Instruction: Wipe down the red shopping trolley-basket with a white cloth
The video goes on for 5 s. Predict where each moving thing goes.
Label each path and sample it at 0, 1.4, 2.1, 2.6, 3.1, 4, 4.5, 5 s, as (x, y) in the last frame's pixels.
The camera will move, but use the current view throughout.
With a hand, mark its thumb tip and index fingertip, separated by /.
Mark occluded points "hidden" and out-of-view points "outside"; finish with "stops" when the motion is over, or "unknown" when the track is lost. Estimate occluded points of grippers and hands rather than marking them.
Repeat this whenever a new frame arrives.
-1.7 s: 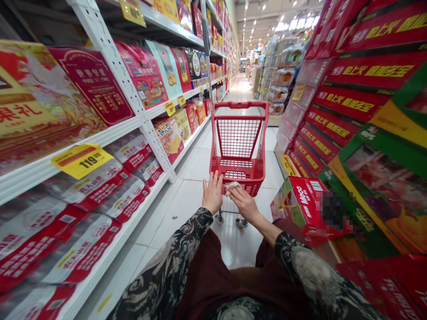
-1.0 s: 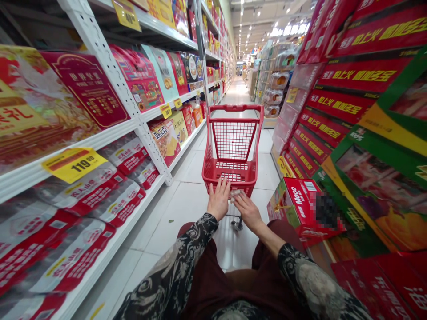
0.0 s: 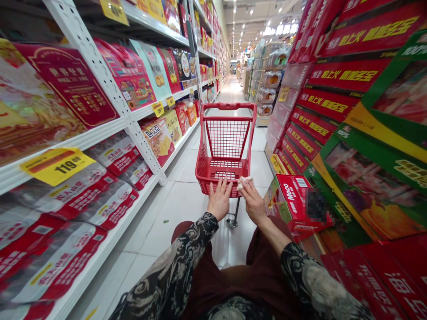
white cloth: (244, 183) (240, 176) (258, 173) (244, 180) (252, 178) (262, 179) (251, 180) (264, 176)
left hand: (225, 199)/(231, 182) (215, 193)/(217, 177) (224, 200)/(227, 183) (230, 201)/(234, 186) (232, 197)/(238, 182) (223, 187)/(227, 171) (219, 179)/(223, 166) (221, 178)/(223, 162)
right hand: (247, 196)/(239, 189) (244, 189)/(236, 180) (258, 180)/(252, 172) (249, 189)/(240, 180) (256, 187)/(247, 178) (263, 189)/(255, 177) (256, 190)/(248, 178) (266, 185)/(260, 171)

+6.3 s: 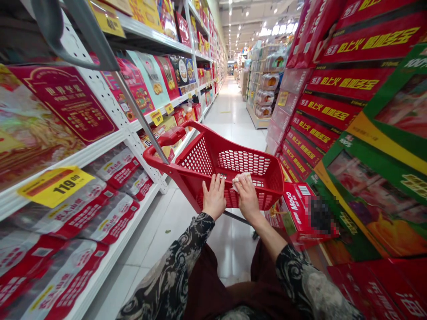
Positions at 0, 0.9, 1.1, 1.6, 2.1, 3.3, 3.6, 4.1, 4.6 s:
red shopping trolley-basket: (219, 172) (220, 171) (221, 171) (229, 172) (229, 172) (224, 171) (223, 172) (222, 169) (221, 168)
white cloth: (241, 180) (268, 185) (257, 183) (244, 179) (225, 166) (199, 168) (197, 168) (206, 170) (223, 174)
left hand: (223, 196)/(223, 178) (226, 198)/(226, 179) (230, 198)/(230, 180) (250, 185)/(240, 169) (224, 177)/(224, 163) (201, 177)/(205, 167) (202, 176)/(206, 166) (211, 180)/(215, 170) (225, 184)/(229, 174)
right hand: (243, 190)/(235, 181) (268, 197)/(260, 184) (259, 195)/(252, 181) (257, 181)/(246, 172) (257, 183)/(250, 178) (263, 195)/(262, 186) (262, 194)/(260, 187) (260, 194)/(258, 189) (263, 193)/(263, 183)

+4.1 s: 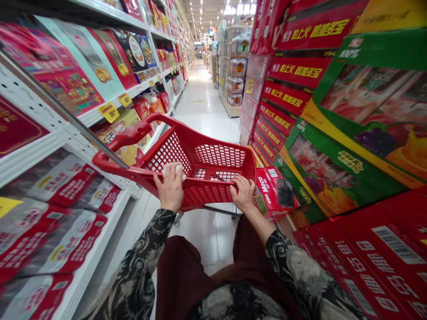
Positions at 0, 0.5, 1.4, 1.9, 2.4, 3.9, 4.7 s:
white cloth: (174, 171) (193, 172) (215, 182) (237, 184) (234, 182) (252, 175) (226, 177)
left hand: (181, 181)/(185, 169) (196, 182)/(200, 170) (211, 192)/(210, 175) (200, 184)/(198, 175) (195, 182)/(192, 180) (203, 183)/(199, 183) (204, 180)/(200, 181)
right hand: (232, 186)/(230, 181) (235, 184)/(234, 175) (213, 189)/(213, 177) (239, 190)/(235, 180) (237, 190)/(232, 179) (255, 183)/(256, 173) (229, 185)/(221, 176)

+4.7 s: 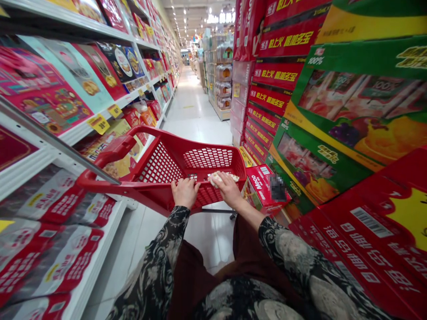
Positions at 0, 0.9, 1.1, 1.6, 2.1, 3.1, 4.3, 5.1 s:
red shopping trolley-basket: (183, 171) (184, 171) (182, 172) (183, 171) (185, 171) (189, 173) (185, 205) (186, 215)
white cloth: (220, 178) (238, 169) (221, 172) (230, 168) (233, 166) (208, 177) (209, 189) (177, 190)
left hand: (199, 183)/(196, 184) (194, 182)/(195, 179) (196, 180)/(198, 179) (199, 186)/(201, 178) (201, 191)/(200, 178) (188, 194)/(186, 179) (190, 212)/(189, 193) (181, 199)/(181, 183)
right hand: (223, 185)/(215, 177) (238, 177)/(234, 166) (222, 181)/(215, 172) (229, 177)/(226, 166) (236, 171)/(234, 161) (214, 183)/(208, 175) (211, 197)/(205, 185) (206, 203)/(205, 190)

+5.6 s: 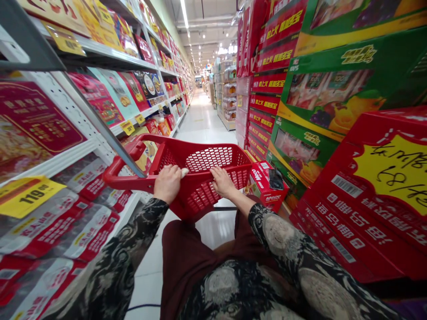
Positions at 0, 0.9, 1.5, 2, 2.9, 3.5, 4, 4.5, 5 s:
white cloth: (181, 172) (168, 173) (171, 161) (148, 171) (163, 182) (162, 182) (158, 175) (154, 170) (117, 150)
left hand: (182, 173)/(183, 172) (169, 175)/(171, 169) (170, 165)/(173, 156) (133, 195)/(132, 188) (154, 203)/(151, 190) (148, 208)/(145, 188) (146, 206)/(143, 186) (144, 203)/(141, 181) (132, 188)/(126, 164)
right hand: (215, 182)/(210, 170) (216, 183)/(211, 170) (175, 173)/(175, 159) (156, 179)/(143, 163) (163, 194)/(151, 192) (163, 196)/(152, 195) (157, 186)/(142, 183) (154, 183)/(139, 180) (127, 158)/(107, 149)

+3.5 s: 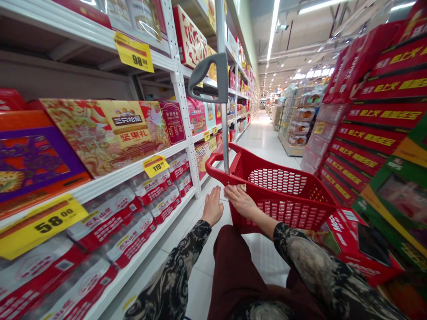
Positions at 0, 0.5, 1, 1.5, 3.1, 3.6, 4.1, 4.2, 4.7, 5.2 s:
red shopping trolley-basket: (268, 190) (268, 191) (267, 191) (267, 193) (264, 198) (264, 198) (268, 193) (270, 192) (266, 191) (264, 187)
white cloth: (235, 188) (236, 181) (236, 176) (224, 155) (226, 135) (224, 148) (263, 191) (267, 189) (256, 181) (254, 180)
left hand: (220, 206)/(221, 188) (218, 203)/(220, 186) (219, 201)/(223, 181) (218, 185)/(220, 166) unknown
right hand: (232, 201)/(224, 196) (232, 190)/(223, 184) (232, 187)/(223, 180) (227, 162)/(218, 152) (226, 148)/(214, 143) (227, 158)/(214, 155) (272, 198)/(262, 186) (272, 198)/(263, 185) (262, 187)/(254, 176) unknown

